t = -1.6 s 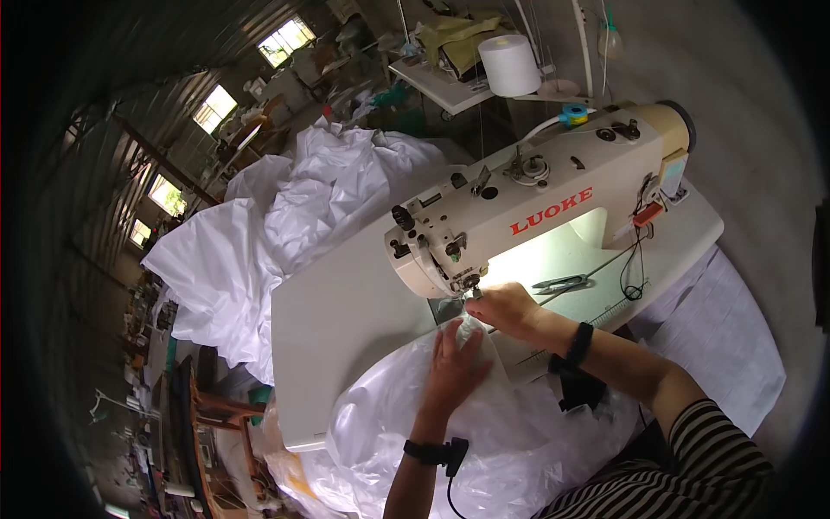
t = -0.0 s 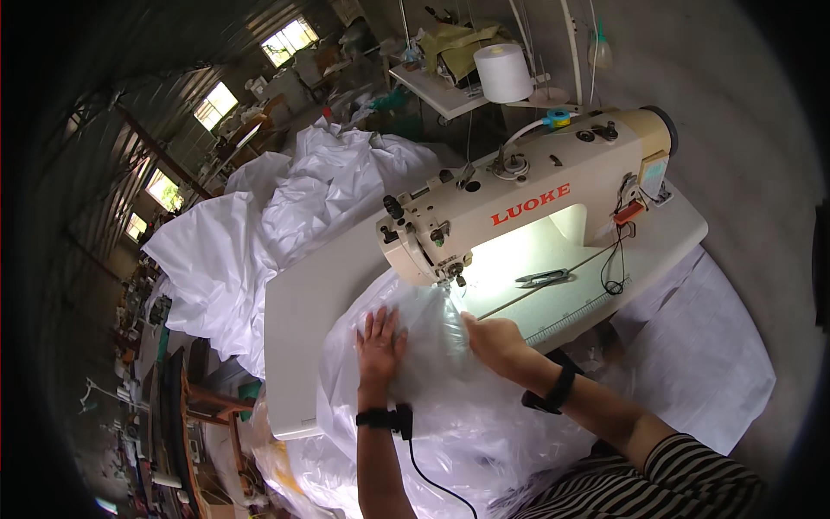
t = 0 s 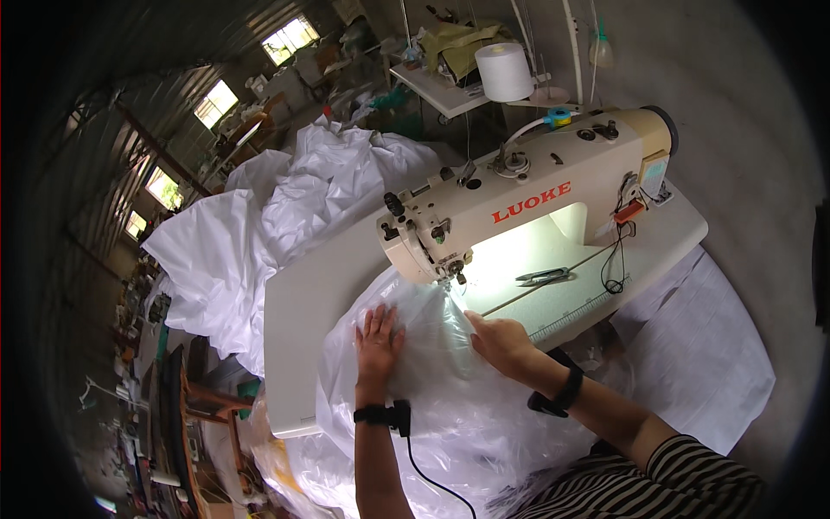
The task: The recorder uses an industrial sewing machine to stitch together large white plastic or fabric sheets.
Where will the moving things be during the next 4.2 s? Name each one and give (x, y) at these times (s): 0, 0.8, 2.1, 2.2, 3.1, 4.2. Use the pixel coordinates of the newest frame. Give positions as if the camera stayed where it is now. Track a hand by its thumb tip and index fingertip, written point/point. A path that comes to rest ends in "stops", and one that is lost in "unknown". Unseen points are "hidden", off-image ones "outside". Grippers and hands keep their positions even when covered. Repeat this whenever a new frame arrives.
white sack with clear plastic liner: (434, 396) (431, 386) (425, 384) (425, 380) (429, 391) (397, 373)
left hand: (402, 334)/(392, 310) (369, 390)/(345, 379) (401, 415)/(386, 386) (439, 434)/(452, 408) (516, 480)/(520, 470) (358, 469)/(354, 468)
right hand: (474, 338)/(471, 310) (532, 386)/(522, 358) (542, 422)/(537, 409) (540, 436)/(531, 430) (548, 411)/(547, 402) (512, 410)/(496, 373)

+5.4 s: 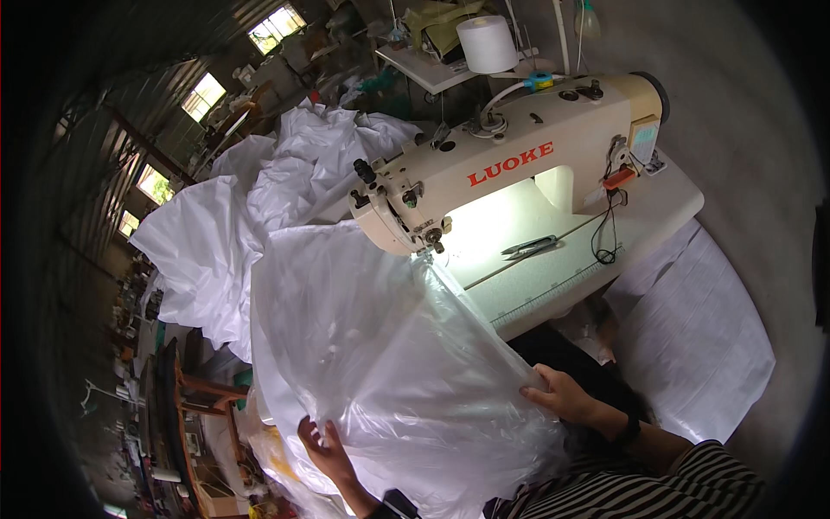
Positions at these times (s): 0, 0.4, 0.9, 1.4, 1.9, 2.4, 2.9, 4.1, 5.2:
white sack with clear plastic liner: (376, 357) (368, 361) (350, 325) (345, 340) (344, 343) (357, 337) (356, 345) (360, 326) (346, 336)
left hand: (328, 424)/(307, 418) (313, 447)/(297, 448) (255, 359)/(238, 352) (341, 430)/(306, 399) (368, 418)/(351, 394) (436, 386)/(423, 364) (471, 459)/(479, 456) (326, 404)/(324, 390) (302, 393)/(273, 395)
right hand: (523, 398)/(528, 387) (513, 414)/(502, 377) (469, 328)/(460, 298) (520, 432)/(500, 422) (458, 367)/(452, 358) (518, 361)/(537, 354) (511, 357)/(523, 339) (511, 371)/(508, 339) (482, 376)/(470, 346)

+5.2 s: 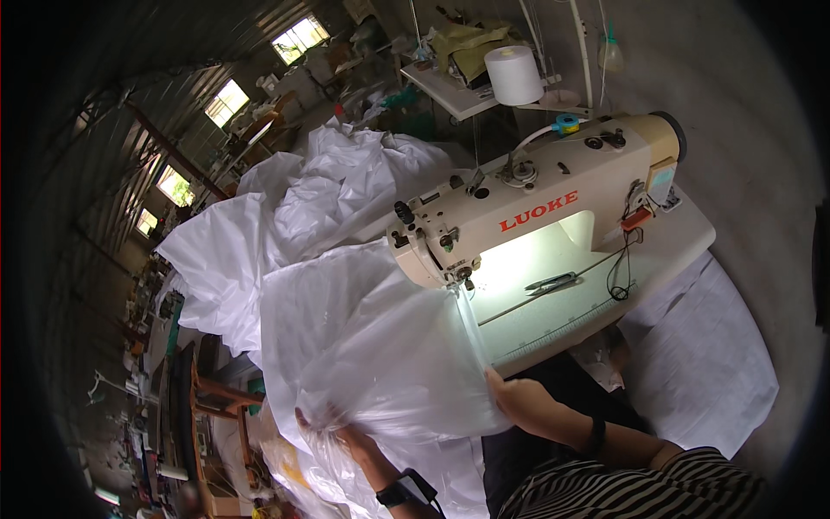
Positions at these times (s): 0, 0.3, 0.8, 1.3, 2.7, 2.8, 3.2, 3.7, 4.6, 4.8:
white sack with clear plastic liner: (376, 357) (370, 356) (368, 361) (374, 358) (367, 369) (362, 369) (362, 365) (361, 364) (357, 364) (347, 365)
left hand: (329, 408)/(300, 407) (344, 406)/(341, 393) (372, 410)/(356, 390) (476, 436)/(478, 430) (465, 371)/(453, 342) (467, 355)/(459, 338) (473, 340)/(469, 335) (477, 337)/(471, 340) (466, 361)/(468, 339) (449, 338)/(457, 322)
right hand: (500, 399)/(491, 371) (484, 346)/(476, 328) (507, 354)/(495, 330) (507, 353)/(497, 328) (477, 343)/(480, 340) (477, 344)/(475, 330) (482, 333)/(476, 298) (496, 348)/(506, 339) (491, 350)/(484, 331) (479, 341)/(476, 326)

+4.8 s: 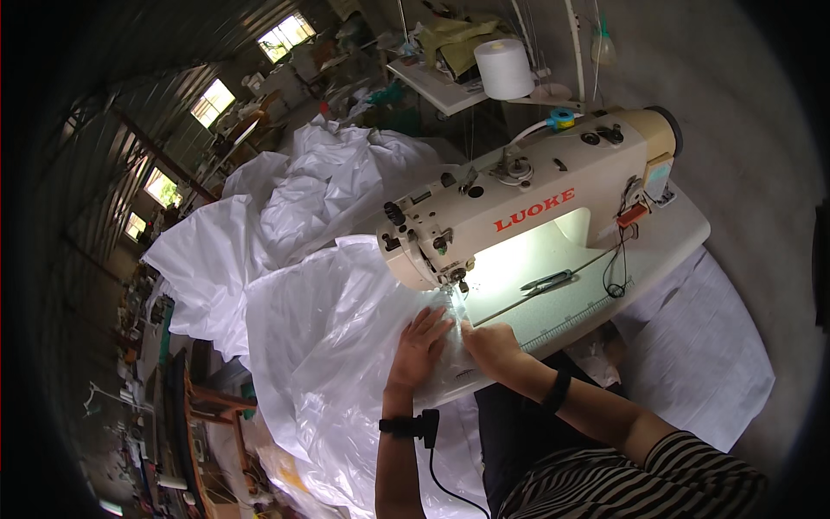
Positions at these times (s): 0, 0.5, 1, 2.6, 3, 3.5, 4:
white sack with clear plastic liner: (340, 370) (348, 369) (349, 371) (328, 355) (324, 345) (325, 368) (319, 393)
metal thread snips: (549, 280) (549, 280) (549, 280) (536, 286) (546, 282) (546, 281) (498, 311)
left hand: (443, 339)/(450, 322) (477, 362)/(472, 341) (476, 357)/(476, 339) (433, 308)/(441, 295) (429, 307)/(428, 293) (423, 310)/(416, 292) (408, 347)/(397, 330)
right hand: (474, 341)/(470, 325) (488, 343)/(483, 331) (490, 349)/(485, 340) (539, 296)/(537, 284) (547, 283)/(551, 284) (543, 292)/(546, 276) (500, 320)/(499, 303)

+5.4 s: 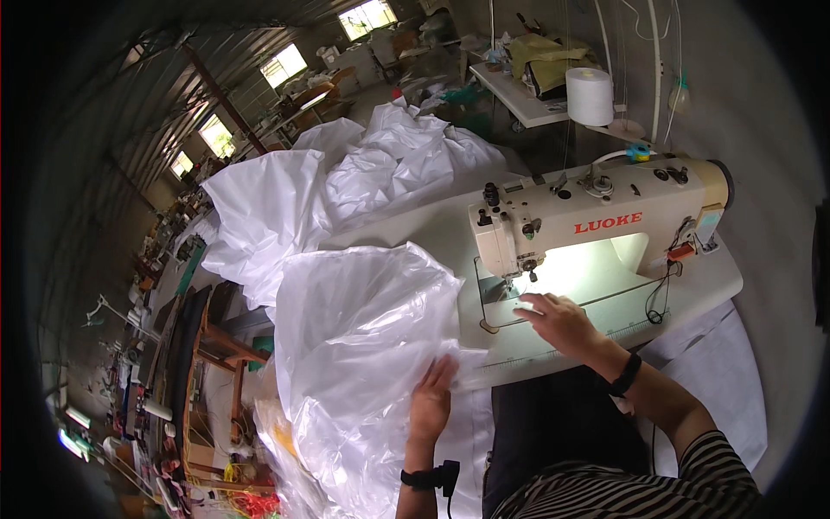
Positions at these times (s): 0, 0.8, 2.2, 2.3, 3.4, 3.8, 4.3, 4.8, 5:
white sack with clear plastic liner: (366, 370) (339, 364) (129, 377) (233, 351) (401, 349) (367, 341) (465, 341) (474, 321) (474, 321)
white woven plastic sheet: (720, 376) (720, 376) (720, 376) (720, 376) (720, 376) (720, 376) (720, 376) (743, 389) (739, 396)
left hand: (443, 393)/(454, 362) (373, 436)/(357, 420) outside (327, 518)/(320, 505) (427, 296)/(415, 278) (464, 242)/(456, 224) (439, 274)/(441, 265) (639, 408)/(647, 371) (650, 397)/(650, 372)
right hand: (534, 324)/(518, 311) outside/(361, 10) outside (368, 23)/(368, 25) (538, 428)/(543, 415) (526, 412)/(525, 417) (635, 394)/(643, 372) (678, 385)/(679, 383) (687, 395)/(689, 389)

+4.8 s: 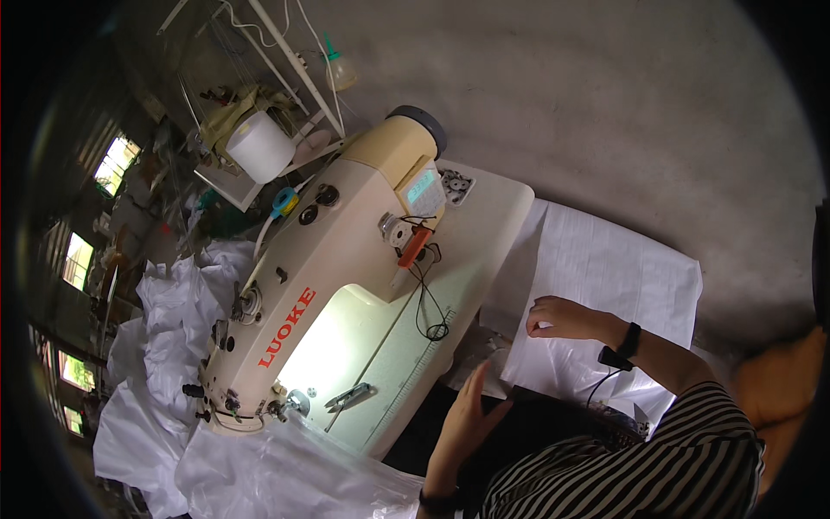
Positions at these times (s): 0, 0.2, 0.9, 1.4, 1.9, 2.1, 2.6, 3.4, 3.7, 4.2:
white woven plastic sheet: (616, 292) (616, 296) (617, 292) (603, 310) (611, 328) (612, 331) (581, 353) (550, 325) (556, 321) (447, 358)
left hand: (508, 404)/(487, 368) (524, 360)/(505, 338) (536, 359)/(538, 352) (504, 364)/(502, 354) (555, 428)/(565, 423) (547, 428)/(555, 421) unknown
right hand: (537, 339)/(538, 335) (554, 343)/(552, 335) (557, 358)/(560, 349) (661, 290)/(665, 289) (615, 303)/(627, 264) (629, 282)/(635, 271) (647, 317)/(648, 315) (610, 367)/(589, 357) (699, 286)/(706, 261) (671, 271)/(670, 240)

